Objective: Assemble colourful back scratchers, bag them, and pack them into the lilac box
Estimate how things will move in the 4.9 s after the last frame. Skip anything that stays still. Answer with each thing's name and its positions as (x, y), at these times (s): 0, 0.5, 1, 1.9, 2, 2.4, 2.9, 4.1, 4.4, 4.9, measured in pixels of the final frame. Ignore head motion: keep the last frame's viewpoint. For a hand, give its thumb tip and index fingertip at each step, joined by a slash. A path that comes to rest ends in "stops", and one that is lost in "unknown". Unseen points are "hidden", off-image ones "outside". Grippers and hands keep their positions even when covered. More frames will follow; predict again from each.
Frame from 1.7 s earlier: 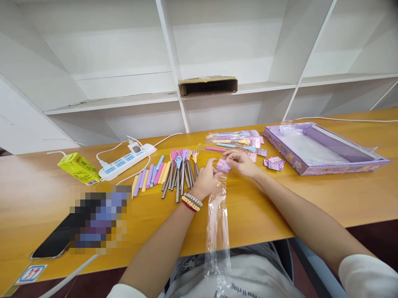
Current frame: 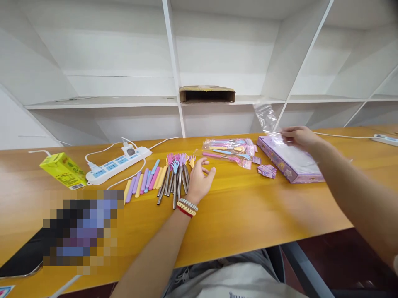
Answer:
clear plastic bag with label: (226, 158) (226, 158) (226, 158) (218, 158) (219, 157) (223, 169) (225, 168) (225, 154) (225, 158) (225, 161)
pink telescopic back scratcher: (225, 158) (225, 158) (225, 158) (220, 160) (221, 159) (224, 171) (228, 170) (221, 155) (224, 158) (225, 162)
pink handle grip: (211, 156) (211, 156) (211, 156) (208, 151) (207, 151) (208, 165) (212, 166) (204, 157) (212, 161) (215, 168)
left hand: (213, 168)/(207, 159) (213, 171)/(211, 165) (219, 182)/(219, 181) (208, 169)/(205, 164) (200, 164)/(196, 158) (193, 159)/(187, 154) (182, 161)/(183, 157) (196, 162)/(196, 163) (205, 165)/(204, 162) (206, 171)/(205, 169)

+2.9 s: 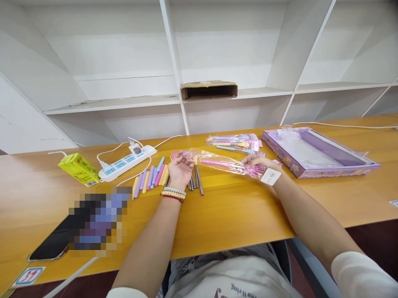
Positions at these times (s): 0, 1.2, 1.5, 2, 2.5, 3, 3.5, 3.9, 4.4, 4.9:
clear plastic bag with label: (225, 164) (225, 150) (226, 154) (226, 157) (226, 157) (225, 156) (225, 154) (225, 150) (242, 137) (232, 141)
pink telescopic back scratcher: (229, 166) (222, 151) (226, 154) (227, 158) (228, 158) (225, 157) (224, 156) (219, 151) (190, 143) (187, 145)
pink handle grip: (214, 162) (206, 154) (214, 157) (217, 164) (217, 163) (213, 162) (212, 161) (208, 155) (180, 148) (175, 149)
left hand: (184, 158)/(185, 154) (198, 159)/(198, 160) (206, 161)/(206, 158) (207, 167)/(207, 165) (212, 171)/(212, 164) (204, 163)/(205, 163) (207, 165)/(206, 164) (199, 157)/(198, 158) (171, 153)/(171, 154) (168, 152)/(165, 153)
right hand: (247, 169)/(243, 169) (254, 142)/(239, 148) (245, 144)/(243, 147) (245, 148)/(247, 148) (244, 150)/(248, 148) (244, 148)/(244, 148) (242, 148)/(245, 148) (244, 144)/(245, 145) (262, 140)/(264, 141) (235, 140)/(237, 141)

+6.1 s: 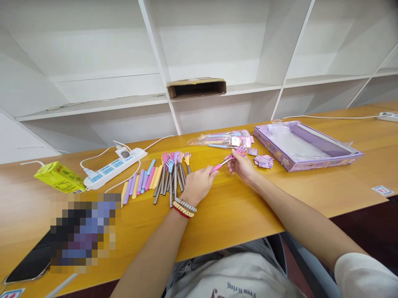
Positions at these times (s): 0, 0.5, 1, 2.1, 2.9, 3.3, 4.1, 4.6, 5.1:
pink telescopic back scratcher: (226, 161) (228, 148) (233, 148) (209, 159) (219, 151) (207, 157) (214, 148) (222, 150) (207, 167)
pink handle grip: (215, 168) (180, 158) (149, 162) (191, 163) (137, 171) (142, 168) (150, 164) (175, 167) (199, 170)
left hand: (216, 173)/(212, 173) (180, 160)/(179, 161) (150, 164)/(151, 161) (186, 162)/(182, 169) (140, 164)/(143, 168) (168, 160)/(167, 172) (139, 160)/(141, 171) (135, 163)/(138, 171) (196, 166)/(189, 174)

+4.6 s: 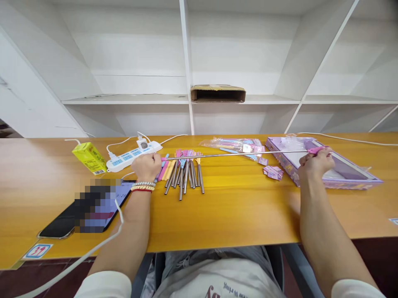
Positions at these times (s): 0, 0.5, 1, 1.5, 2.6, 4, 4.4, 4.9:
pink telescopic back scratcher: (235, 154) (219, 168) (227, 163) (231, 162) (230, 162) (243, 169) (249, 159) (244, 162)
pink handle grip: (190, 163) (211, 169) (218, 168) (229, 167) (228, 169) (233, 178) (203, 166) (169, 163)
left hand: (155, 154)/(155, 162) (209, 166)/(200, 172) (215, 168)/(211, 176) (230, 168)/(229, 180) (229, 174)/(228, 179) (242, 180)/(234, 184) (214, 167)/(201, 173) (178, 161)/(168, 170)
right hand: (331, 148)/(320, 153) (235, 163)/(230, 172) (236, 161)/(234, 157) (233, 159)/(228, 161) (231, 162)/(228, 161) (240, 155)/(247, 166) (294, 146)/(288, 152) (312, 154)/(314, 154)

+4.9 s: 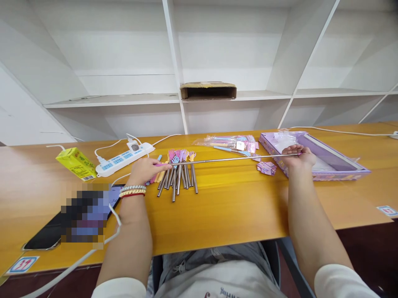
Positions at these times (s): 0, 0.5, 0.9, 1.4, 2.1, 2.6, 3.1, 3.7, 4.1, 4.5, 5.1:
pink telescopic back scratcher: (236, 159) (259, 146) (302, 136) (302, 120) (306, 113) (308, 112) (307, 113) (312, 108) (312, 111) (306, 117) (309, 118)
pink handle grip: (160, 165) (192, 167) (218, 169) (222, 175) stops
left hand: (169, 162)/(160, 171) (193, 159)/(186, 169) (219, 171)/(219, 173) (232, 180)/(221, 177) (234, 180)/(227, 177) (232, 180)/(223, 185) (234, 179)/(227, 180) (233, 178)/(226, 174) (235, 177)/(223, 173) (233, 178)/(223, 175) (233, 179)/(217, 166)
right hand: (303, 148)/(304, 148) (263, 140)/(257, 145) (234, 155)/(237, 166) (228, 159)/(239, 165) (233, 156)/(242, 164) (230, 160)/(240, 167) (235, 157)/(244, 165) (233, 157)/(243, 164) (234, 156)/(244, 164) (237, 154)/(244, 164) (234, 156)/(242, 166)

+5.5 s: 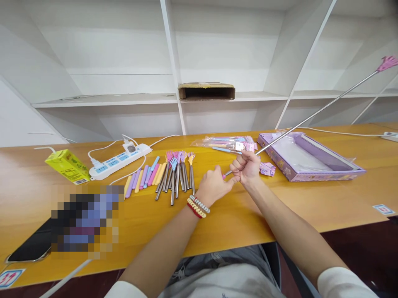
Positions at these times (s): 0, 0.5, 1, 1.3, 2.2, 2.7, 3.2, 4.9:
pink telescopic back scratcher: (308, 118) (287, 111) (301, 108) (311, 113) (316, 137) (305, 90) (279, 96) (216, 159)
pink handle grip: (224, 176) (222, 174) hidden hidden (181, 163) (150, 162) hidden hidden
left hand: (237, 178)/(222, 175) (234, 181)/(223, 175) (235, 179)/(225, 178) (237, 179)/(221, 182) (190, 171)/(190, 172) (156, 162)/(151, 163) (166, 155)/(161, 157) unknown
right hand: (243, 151)/(249, 163) (234, 159)/(237, 160) (230, 160)/(243, 166) (236, 157)/(247, 164) (273, 146)/(275, 155) (244, 151)/(253, 158) (238, 152)/(242, 164) (278, 146)/(274, 153)

